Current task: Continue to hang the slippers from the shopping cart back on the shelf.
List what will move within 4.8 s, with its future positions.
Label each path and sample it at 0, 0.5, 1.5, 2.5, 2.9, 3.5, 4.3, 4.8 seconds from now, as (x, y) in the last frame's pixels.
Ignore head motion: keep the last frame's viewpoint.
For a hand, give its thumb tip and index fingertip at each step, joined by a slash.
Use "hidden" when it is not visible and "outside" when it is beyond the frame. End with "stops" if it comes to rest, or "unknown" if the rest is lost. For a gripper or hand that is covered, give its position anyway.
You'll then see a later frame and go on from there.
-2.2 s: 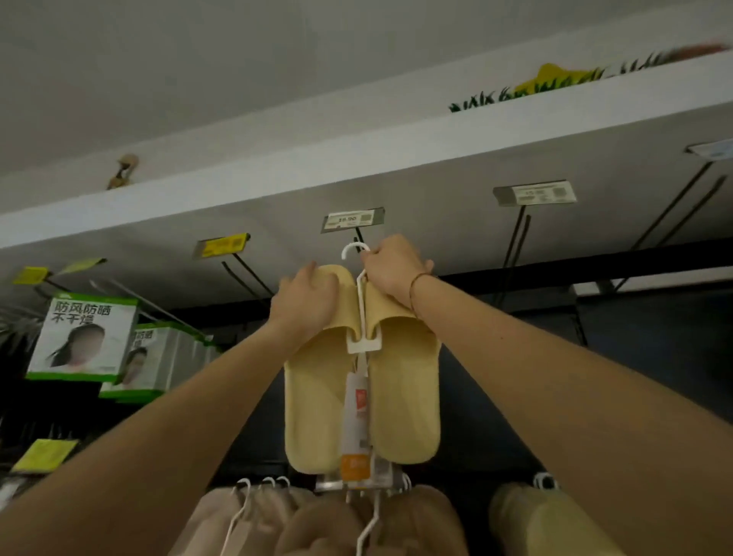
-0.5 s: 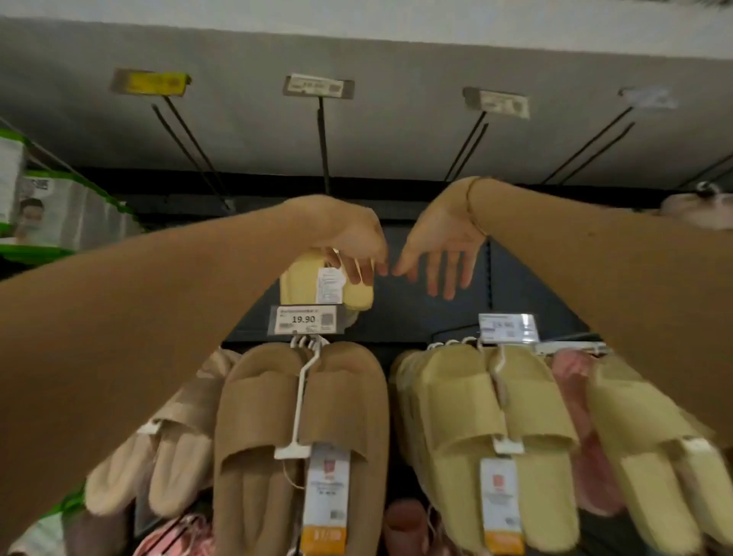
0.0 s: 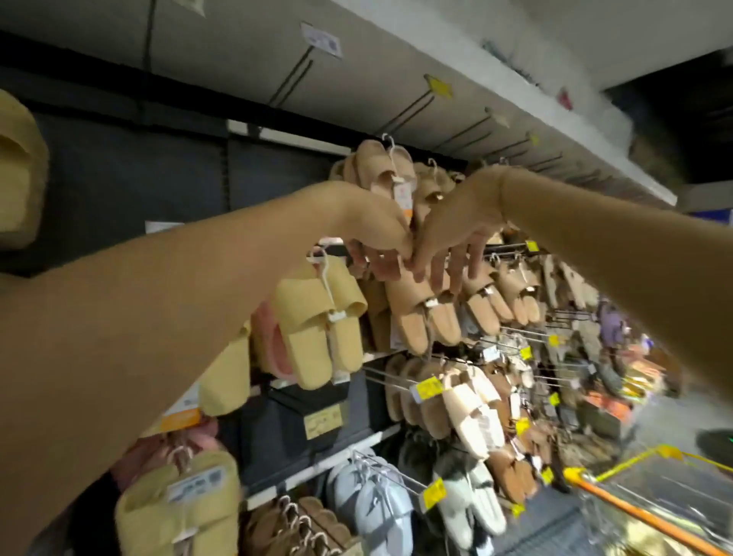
beige slipper pair: hidden outside outside outside outside (732, 549) outside outside
left hand: (413, 254)/(413, 271) (674, 417)/(662, 425) (679, 466)/(669, 471) (697, 526)/(687, 526) (704, 547)/(697, 554) outside (726, 524)/(720, 512) outside

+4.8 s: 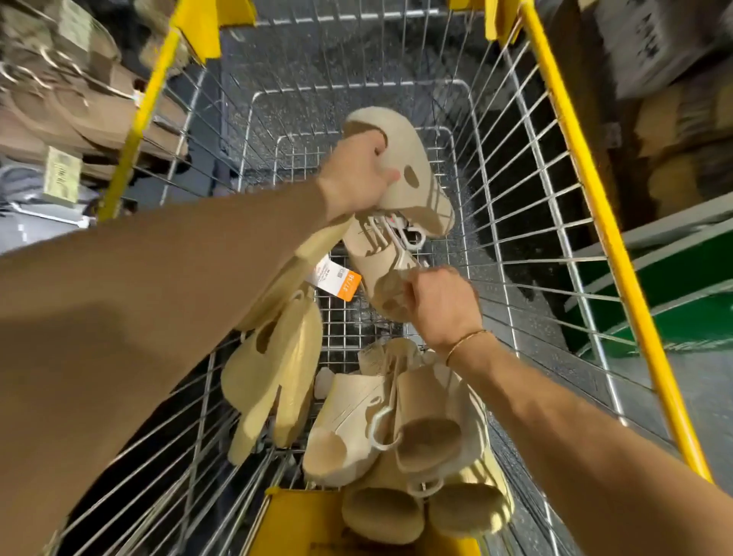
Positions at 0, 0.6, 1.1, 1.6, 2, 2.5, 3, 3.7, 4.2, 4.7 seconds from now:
beige slipper pair: (392, 218) (376, 247) hidden hidden hidden hidden hidden hidden hidden hidden
left hand: (393, 168)/(382, 164) (449, 151)/(412, 151) unknown
right hand: (416, 284)/(415, 290) (425, 354)/(383, 297) unknown

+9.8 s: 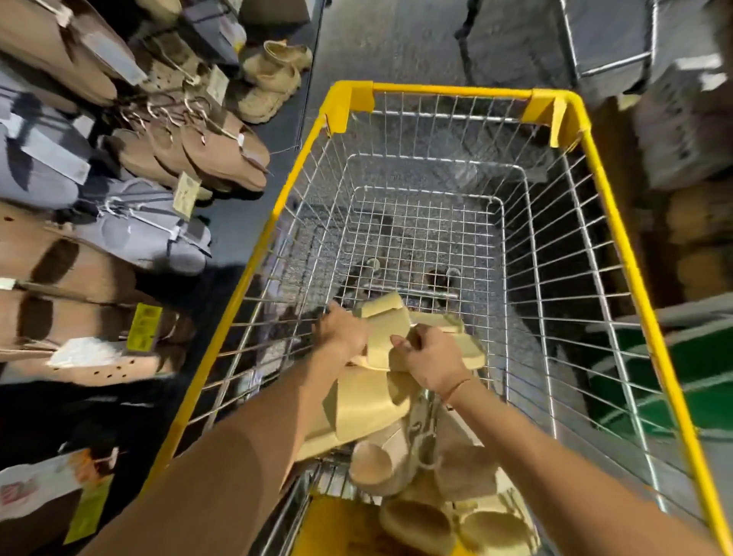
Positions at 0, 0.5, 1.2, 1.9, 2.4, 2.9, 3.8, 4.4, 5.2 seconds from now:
yellow slipper pair with round tag: (407, 336) (399, 310) hidden hidden hidden hidden hidden hidden hidden
left hand: (352, 327)/(335, 310) (372, 279)/(374, 258) unknown

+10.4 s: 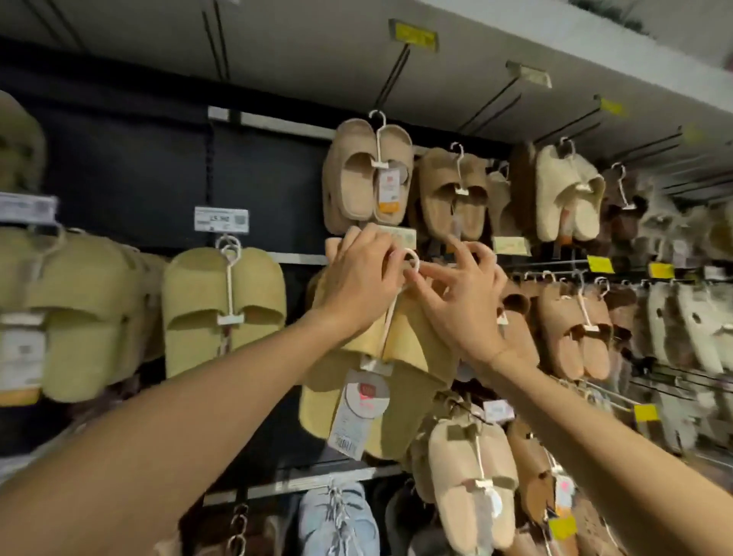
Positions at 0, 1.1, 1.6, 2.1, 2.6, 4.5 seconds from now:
yellow slipper pair with round tag: (378, 361) outside outside outside outside hidden
left hand: (399, 248)/(397, 260) outside outside outside outside outside
right hand: (411, 272)/(411, 268) outside outside outside outside outside

